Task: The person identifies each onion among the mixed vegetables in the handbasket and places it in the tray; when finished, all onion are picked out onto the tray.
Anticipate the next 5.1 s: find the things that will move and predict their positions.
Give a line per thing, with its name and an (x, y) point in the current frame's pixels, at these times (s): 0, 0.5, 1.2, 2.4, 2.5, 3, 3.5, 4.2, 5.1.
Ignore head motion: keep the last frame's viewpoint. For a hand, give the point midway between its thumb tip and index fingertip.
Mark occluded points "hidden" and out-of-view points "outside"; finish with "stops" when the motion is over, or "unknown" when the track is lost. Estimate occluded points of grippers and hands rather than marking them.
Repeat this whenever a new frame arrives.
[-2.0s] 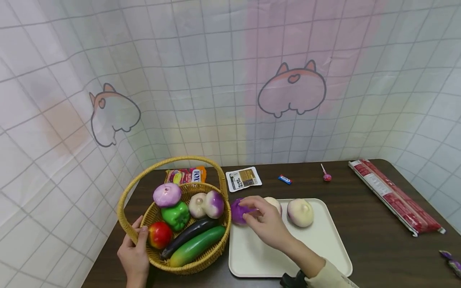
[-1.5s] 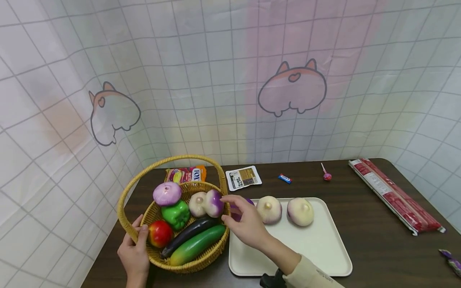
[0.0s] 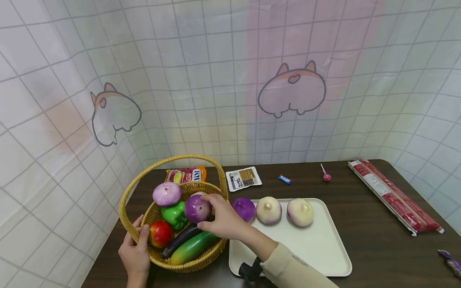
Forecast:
white and purple onion: (197, 209) (190, 215) (188, 216) (207, 226) (210, 227) (225, 225) (237, 216) (248, 227) (247, 243)
right hand: (199, 207) (189, 211) (186, 212) (204, 221) (208, 222) (222, 222) (234, 213) (242, 225) (242, 241)

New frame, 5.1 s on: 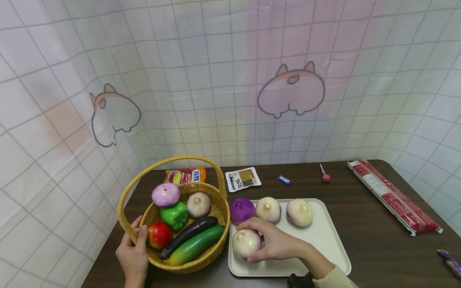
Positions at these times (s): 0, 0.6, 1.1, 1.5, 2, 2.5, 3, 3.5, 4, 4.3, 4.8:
right hand: (242, 241) (243, 245) (243, 242) (245, 239) (249, 224) (251, 218) (234, 219) (209, 213) (185, 195) (177, 190) (175, 187)

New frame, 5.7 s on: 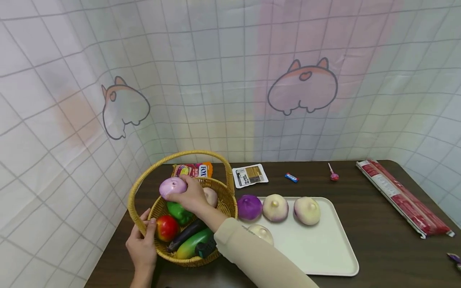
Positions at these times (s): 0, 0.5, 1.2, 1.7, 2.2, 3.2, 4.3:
purple onion with pale underside: (173, 188) (173, 188) (172, 188) (172, 187) (176, 200) (227, 207) (271, 209)
right hand: (175, 183) (176, 183) (173, 182) (171, 182) (175, 193) (226, 202) (267, 206)

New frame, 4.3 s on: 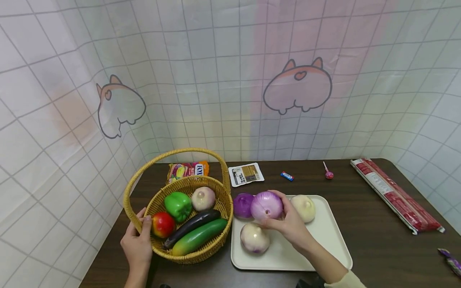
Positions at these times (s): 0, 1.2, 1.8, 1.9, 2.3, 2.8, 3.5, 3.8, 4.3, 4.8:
purple onion with pale underside: (267, 207) (294, 222) (290, 231) (290, 231) (289, 232) (287, 235) (285, 234) (281, 235) stops
right hand: (263, 204) (291, 219) (288, 222) (287, 223) (285, 224) (283, 228) (280, 232) (279, 232) (280, 232) (282, 229)

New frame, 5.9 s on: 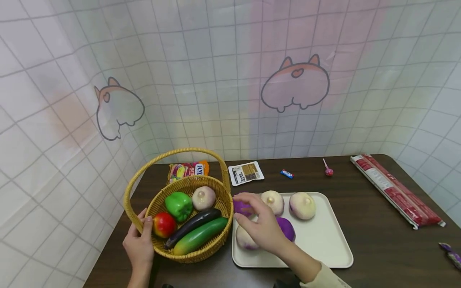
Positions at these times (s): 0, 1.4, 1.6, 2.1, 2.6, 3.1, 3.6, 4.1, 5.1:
white and purple onion: (204, 198) (202, 197) (200, 197) (200, 197) (200, 196) (198, 196) (197, 194) (198, 193) (205, 209)
right hand: (234, 204) (197, 192) (195, 192) (199, 190) (197, 191) (197, 193) (196, 191) (195, 189) (201, 207)

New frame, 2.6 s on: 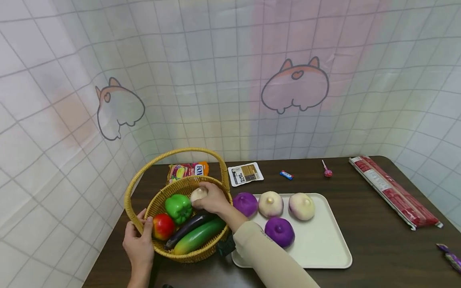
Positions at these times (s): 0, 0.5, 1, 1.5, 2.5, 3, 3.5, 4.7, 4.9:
white and purple onion: (200, 197) (197, 197) (196, 195) (198, 193) (204, 210) (225, 215) (249, 212) (308, 227) (316, 227)
right hand: (197, 192) (197, 193) (196, 192) (195, 190) (201, 207) (220, 212) (244, 211) (301, 217) (308, 218)

